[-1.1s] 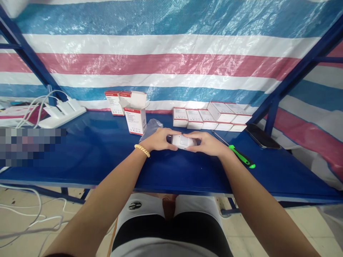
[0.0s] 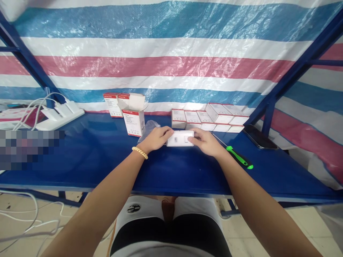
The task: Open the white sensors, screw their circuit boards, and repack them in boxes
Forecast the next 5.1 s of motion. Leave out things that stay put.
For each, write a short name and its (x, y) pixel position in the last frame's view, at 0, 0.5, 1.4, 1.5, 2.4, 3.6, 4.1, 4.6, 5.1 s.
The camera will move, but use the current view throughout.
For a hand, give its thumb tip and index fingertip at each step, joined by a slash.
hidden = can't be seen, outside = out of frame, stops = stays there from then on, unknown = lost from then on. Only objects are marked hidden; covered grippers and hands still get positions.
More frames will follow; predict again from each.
white sensor: (180, 138) (180, 139) (177, 135) (177, 137) (176, 139) (171, 137) (171, 137) (167, 132) (167, 134)
green and black screwdriver: (233, 152) (233, 152) (231, 150) (231, 151) (229, 118) (215, 126) (213, 126) (207, 124) (204, 126)
left hand: (174, 130)/(172, 135) (180, 145)/(183, 133) (183, 147)/(178, 127) (182, 147)/(179, 130) (176, 144)/(180, 132) (177, 140)/(176, 132) (177, 140)/(176, 132) (171, 133)/(170, 128) (170, 135)/(170, 129)
right hand: (188, 138)/(186, 135) (181, 139)/(183, 137) (228, 152)/(239, 151) (229, 154)/(237, 153) (229, 127)/(234, 120) (231, 115)/(227, 120) (228, 117)/(226, 120) (219, 115)/(222, 117) (219, 116)/(216, 120)

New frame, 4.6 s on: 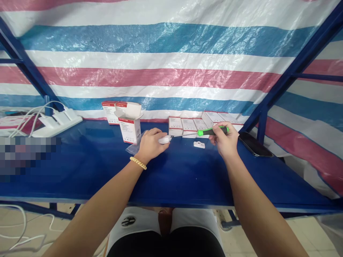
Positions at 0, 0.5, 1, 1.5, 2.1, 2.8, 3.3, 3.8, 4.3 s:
green and black screwdriver: (202, 133) (199, 135) (197, 136) (196, 136) stops
right hand: (213, 125)/(216, 125) (214, 125)/(211, 128) (212, 127)/(209, 130) (211, 129)/(208, 132) (209, 132)/(207, 134) (209, 129)/(212, 143) (206, 131)/(212, 143) (207, 130)/(212, 142) (207, 130)/(210, 140)

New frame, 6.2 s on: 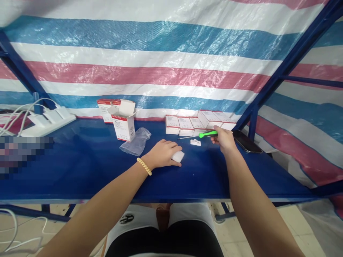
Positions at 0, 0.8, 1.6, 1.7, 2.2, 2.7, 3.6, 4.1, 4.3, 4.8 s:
white sensor: (177, 156) (181, 156) (174, 153) (175, 153) (178, 149) (190, 140) (187, 141) (189, 141) (190, 140) (200, 155)
green and black screwdriver: (203, 135) (194, 136) stops
clear plastic bag: (136, 142) (136, 142) (136, 142) (136, 142) (136, 142) (129, 144) (155, 150) (177, 153) (178, 154) (170, 147)
left hand: (181, 165)/(181, 150) (184, 165)/(187, 149) (166, 158)/(172, 139) (166, 159)/(173, 139) (173, 155)/(173, 133) (150, 134)/(148, 133) (152, 138)/(149, 135) (161, 140)/(165, 132) (165, 156)/(175, 150) (163, 149)/(163, 148)
right hand: (212, 124)/(213, 131) (199, 137)/(201, 135) (193, 143)/(194, 142) (193, 143)/(194, 139) (180, 151)/(178, 137) (183, 143)/(186, 130) (181, 145)/(185, 132) (182, 141)/(184, 133) (182, 138)/(186, 133) (200, 160)/(184, 152)

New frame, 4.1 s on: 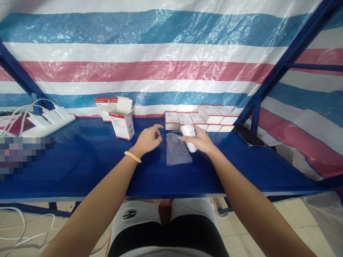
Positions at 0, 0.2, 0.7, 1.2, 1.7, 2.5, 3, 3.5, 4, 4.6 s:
white sensor: (189, 137) (190, 136) (200, 151) (198, 149) (190, 145) (187, 143) (184, 145) (179, 134) (172, 136) (171, 138)
clear plastic bag: (177, 149) (178, 150) (170, 143) (169, 143) (170, 141) (170, 141) (167, 140) (170, 119) (171, 124) (172, 134)
left hand: (160, 137)/(164, 129) (165, 153)/(175, 146) (163, 146)/(163, 145) (166, 139)/(161, 129) (168, 141)/(161, 129) (164, 137)/(161, 131) (155, 127)/(154, 125) (161, 121)/(162, 124) (172, 141)/(173, 130) (174, 140)/(174, 132)
right hand: (181, 137)/(184, 129) (182, 134)/(186, 129) (200, 156)/(184, 148) (195, 156)/(185, 143) (185, 150)/(185, 138) (182, 148)/(182, 130) (181, 153)/(175, 133) (172, 141)/(181, 125) (169, 148)/(176, 123) (171, 150)/(170, 134)

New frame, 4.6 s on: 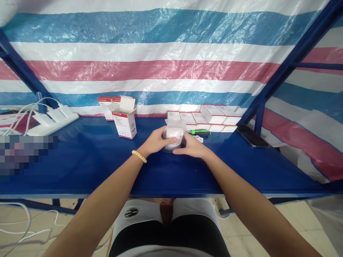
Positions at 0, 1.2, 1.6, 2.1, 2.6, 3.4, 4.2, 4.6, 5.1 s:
white sensor: (174, 138) (175, 137) (175, 138) (178, 131) (177, 138) (174, 139) (171, 136) (170, 129) (176, 134)
right hand: (173, 150)/(172, 133) (174, 148)/(171, 136) (174, 149)/(171, 136) (177, 140)/(177, 126) (179, 136)/(176, 127) (184, 133)/(187, 138) (177, 141)/(181, 145) (178, 140)/(178, 126) (182, 134)/(183, 137)

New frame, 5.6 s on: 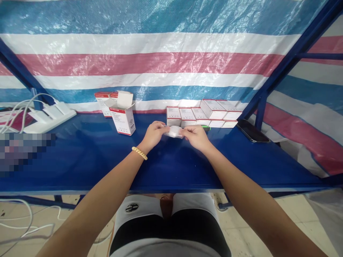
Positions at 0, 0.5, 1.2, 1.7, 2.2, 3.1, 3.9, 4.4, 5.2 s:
white sensor: (175, 131) (171, 134) (178, 136) (191, 127) (204, 119) (188, 130) hidden hidden hidden
clear plastic bag: (175, 131) (172, 138) (176, 141) (188, 131) (200, 120) (187, 132) hidden hidden hidden
red and white product box: (123, 120) (123, 120) (123, 120) (123, 120) (122, 114) (169, 133) (167, 129) (163, 121) (173, 132)
left hand: (170, 128)/(165, 132) (170, 135)/(160, 137) (178, 136)/(168, 139) (141, 108)/(132, 106) (140, 120)/(111, 107) (165, 139)/(174, 125) (167, 136)/(169, 119) (165, 132)/(159, 114) (173, 139)/(174, 124)
right hand: (179, 130)/(183, 138) (176, 135)/(180, 127) (170, 147)/(174, 124) unknown

